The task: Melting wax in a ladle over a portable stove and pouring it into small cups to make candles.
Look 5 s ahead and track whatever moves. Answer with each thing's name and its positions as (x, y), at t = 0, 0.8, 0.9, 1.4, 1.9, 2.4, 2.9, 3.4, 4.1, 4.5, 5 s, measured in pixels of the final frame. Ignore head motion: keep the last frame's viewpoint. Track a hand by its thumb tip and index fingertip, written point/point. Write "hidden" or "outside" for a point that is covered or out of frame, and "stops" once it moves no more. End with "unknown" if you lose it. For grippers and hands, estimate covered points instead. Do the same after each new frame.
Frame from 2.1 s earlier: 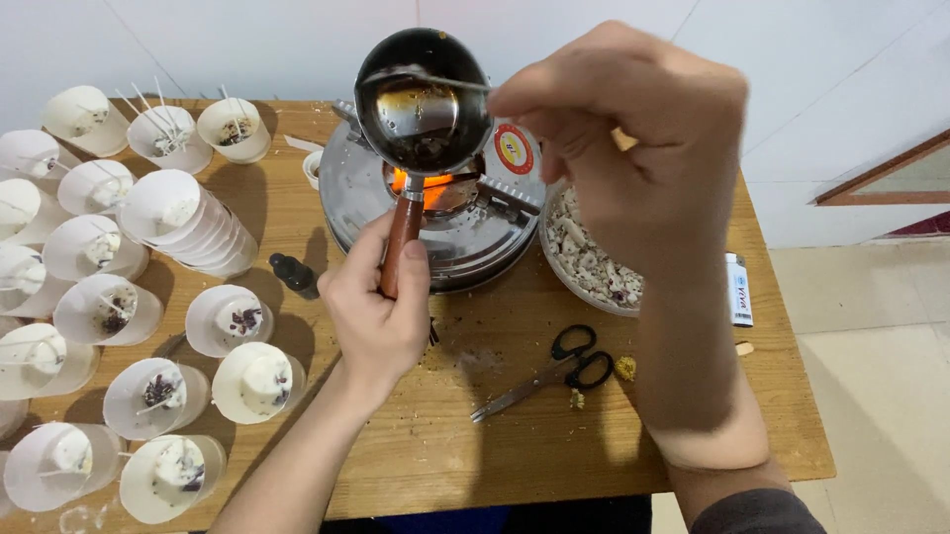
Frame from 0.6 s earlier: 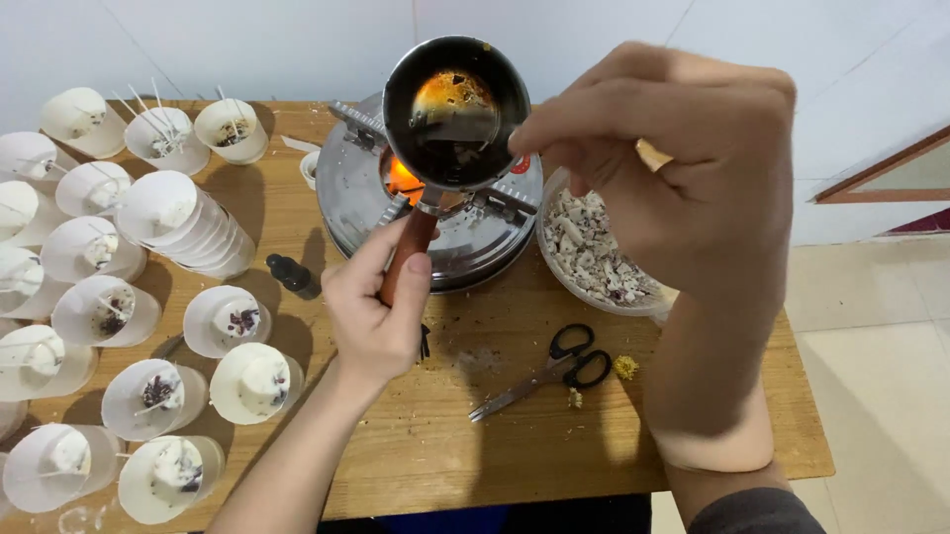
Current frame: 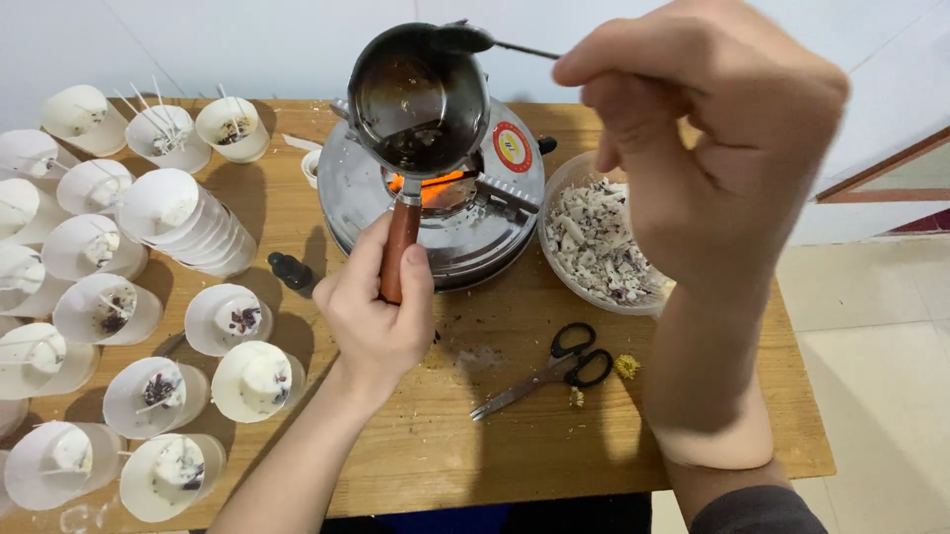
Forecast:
steel melting ladle with wooden handle: (417, 119) (400, 113) (399, 113) (405, 104) (453, 26) outside outside outside (428, 12) outside outside
long metal spoon: (520, 49) (498, 72) (499, 76) (528, 59) outside outside outside outside outside (508, 6) outside
left hand: (410, 249)/(410, 215) (404, 247)/(397, 213) (401, 249)/(394, 213) (406, 238)/(401, 203) (378, 113)/(374, 178) (282, 83)/(312, 138) (352, 88)/(330, 153) (367, 82)/(405, 145) (364, 132)/(381, 151) (327, 116)/(320, 170) (321, 111)/(305, 176)
right hand: (592, 52)/(564, 80) (550, 60)/(527, 83) (551, 63)/(531, 81) (589, 38)/(561, 50) outside outside outside outside outside outside outside

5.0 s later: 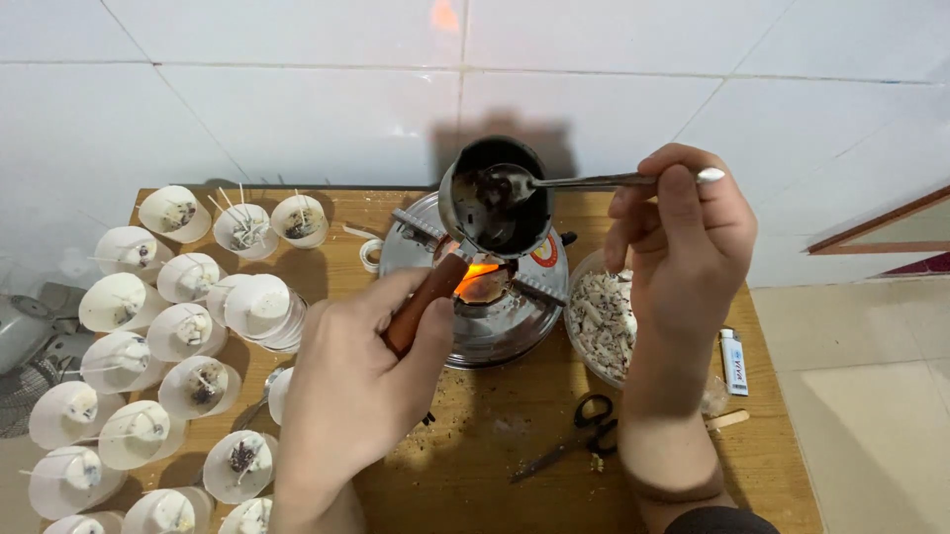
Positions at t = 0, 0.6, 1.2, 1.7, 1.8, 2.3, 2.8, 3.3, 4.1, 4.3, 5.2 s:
steel melting ladle with wooden handle: (490, 209) (495, 215) (480, 209) (480, 209) (479, 209) (479, 209) (470, 199) (477, 200) (474, 194) (476, 192) (475, 205)
long metal spoon: (586, 181) (582, 194) (550, 200) (583, 177) (587, 176) (574, 197) (565, 201) (568, 186) (566, 200) (551, 197) (565, 198)
left hand: (436, 304)/(423, 348) (438, 312)/(435, 345) (435, 310)/(412, 351) (432, 311)/(422, 345) (433, 310)/(410, 352) (431, 312)/(425, 347) (438, 304)/(420, 334) (438, 304)/(416, 340) (434, 304)/(423, 332) (434, 303)/(418, 342) (444, 308)/(436, 322)
right hand: (675, 170)/(646, 176) (679, 198)/(649, 212) (611, 171)/(590, 183) (672, 168)/(643, 174) (676, 172)/(646, 174) (642, 185)/(617, 194) (615, 184)/(596, 194) (649, 173)/(622, 179) (622, 184)/(602, 195) (609, 180)/(590, 190) (625, 194)/(595, 205)

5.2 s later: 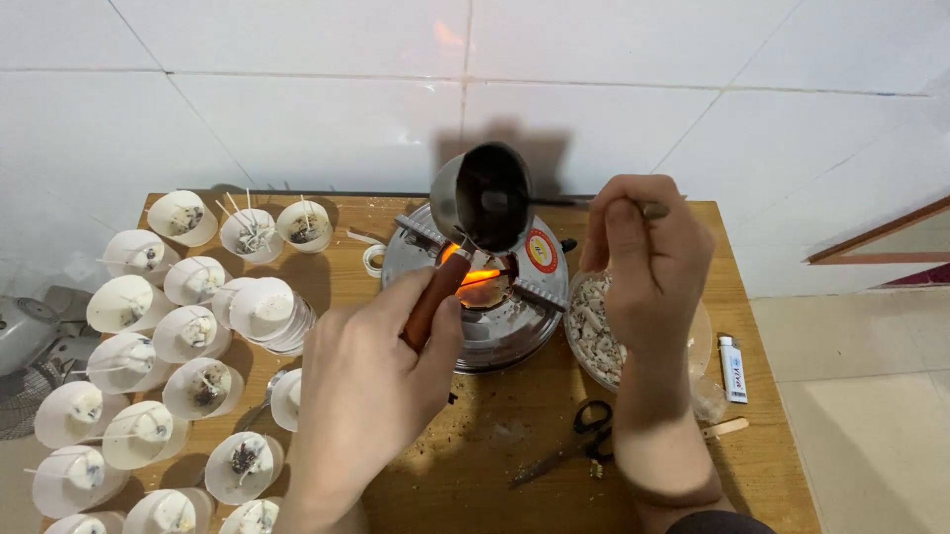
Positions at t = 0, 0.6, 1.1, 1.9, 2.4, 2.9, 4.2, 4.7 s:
long metal spoon: (564, 203) (572, 190) (592, 188) (556, 200) (579, 182) (593, 179) (574, 217) (589, 196)
left hand: (445, 309)/(438, 323) (449, 311)/(442, 322) (448, 311)/(433, 335) (441, 306)/(439, 326) (439, 306)/(437, 327) (441, 307)/(447, 308) stops
right hand: (622, 200)/(593, 210) (648, 178)/(626, 187) (678, 199)/(647, 201) (624, 184)/(603, 193) (669, 181)/(641, 190) (678, 194)/(651, 201) (638, 202)/(616, 214) (663, 207)/(636, 220)

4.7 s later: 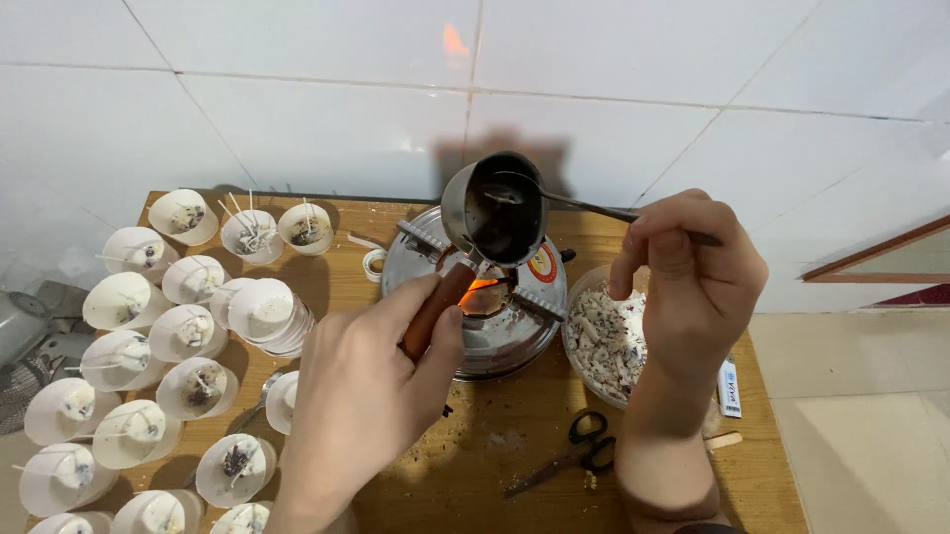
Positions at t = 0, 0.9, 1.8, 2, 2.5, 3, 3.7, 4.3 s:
steel melting ladle with wooden handle: (490, 221) (491, 223) (492, 221) (491, 222) (502, 217) (505, 219) (535, 228) (533, 223)
long metal spoon: (594, 208) (576, 235) (593, 201) (577, 221) (568, 200) (599, 206) (618, 201) (663, 198)
left hand: (447, 318)/(456, 314) (448, 320)/(455, 313) (451, 321)/(449, 311) (451, 319)/(445, 322) (451, 306)/(445, 330) (473, 306)/(471, 312) (515, 318)/(501, 337) (509, 318)/(492, 342)
right hand: (667, 221)/(640, 232) (640, 224)/(613, 241) (662, 223)/(636, 237) (627, 228)/(605, 239) (641, 192)/(622, 198) (660, 220)/(637, 240) (691, 187)/(676, 203) (760, 210)/(736, 200)

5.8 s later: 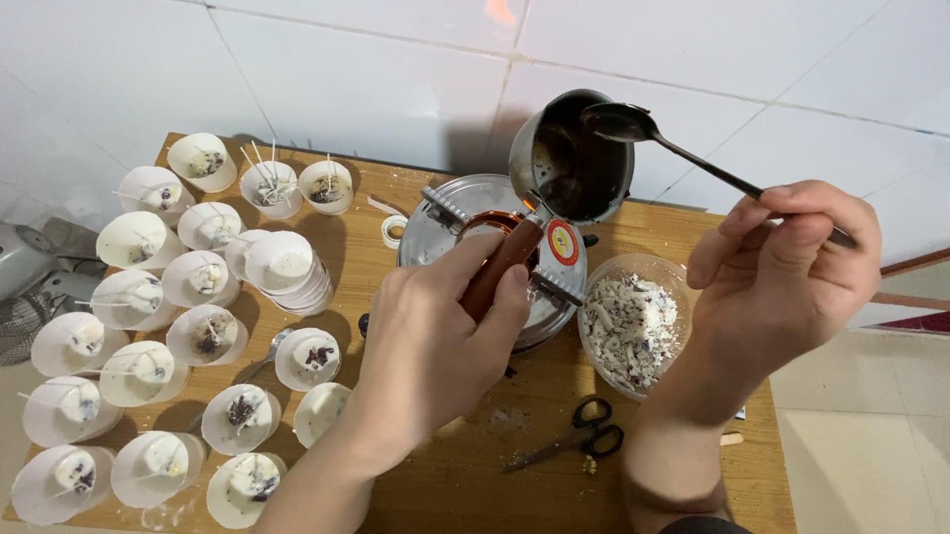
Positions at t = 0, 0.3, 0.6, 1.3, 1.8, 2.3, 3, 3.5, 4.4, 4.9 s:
long metal spoon: (710, 168) (664, 182) (633, 185) (666, 207) (684, 191) (676, 179) (648, 182) (671, 172) (665, 188) (680, 180)
right hand: (818, 209)/(772, 203) (753, 190)/(717, 200) (702, 191)/(677, 167) (746, 194)/(701, 209) (795, 199)/(752, 208) (756, 199)/(715, 206) (732, 176)/(705, 192) (768, 200)/(717, 204) (765, 186)/(734, 201) (774, 210)/(725, 216)

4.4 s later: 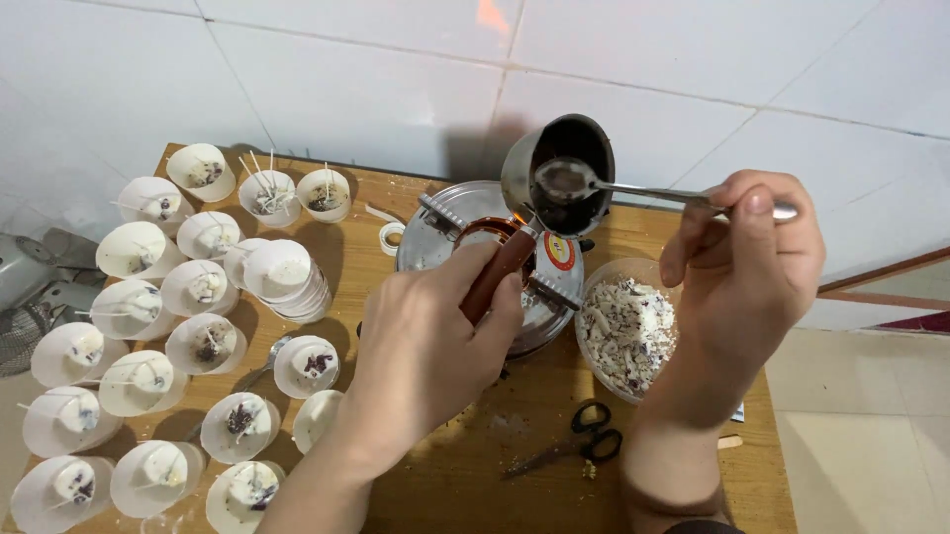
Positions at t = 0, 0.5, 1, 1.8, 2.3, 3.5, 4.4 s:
steel melting ladle with wooden handle: (552, 187) (554, 188) (554, 188) (555, 187) (555, 172) (586, 181) (604, 200)
long metal spoon: (656, 193) (670, 185) (639, 205) (687, 177) (700, 181) (692, 192) (664, 255)
left hand: (505, 283)/(497, 296) (504, 285)/(498, 294) (503, 284)/(495, 300) (504, 284)/(500, 295) (503, 280)/(501, 278) (508, 288)/(496, 304) (490, 286)/(518, 278)
right hand: (754, 191)/(724, 205) (762, 214)/(715, 220) (725, 193)/(687, 215) (786, 220)/(736, 218) (808, 232)/(762, 232) (783, 234)/(735, 228) (770, 275)/(722, 293)

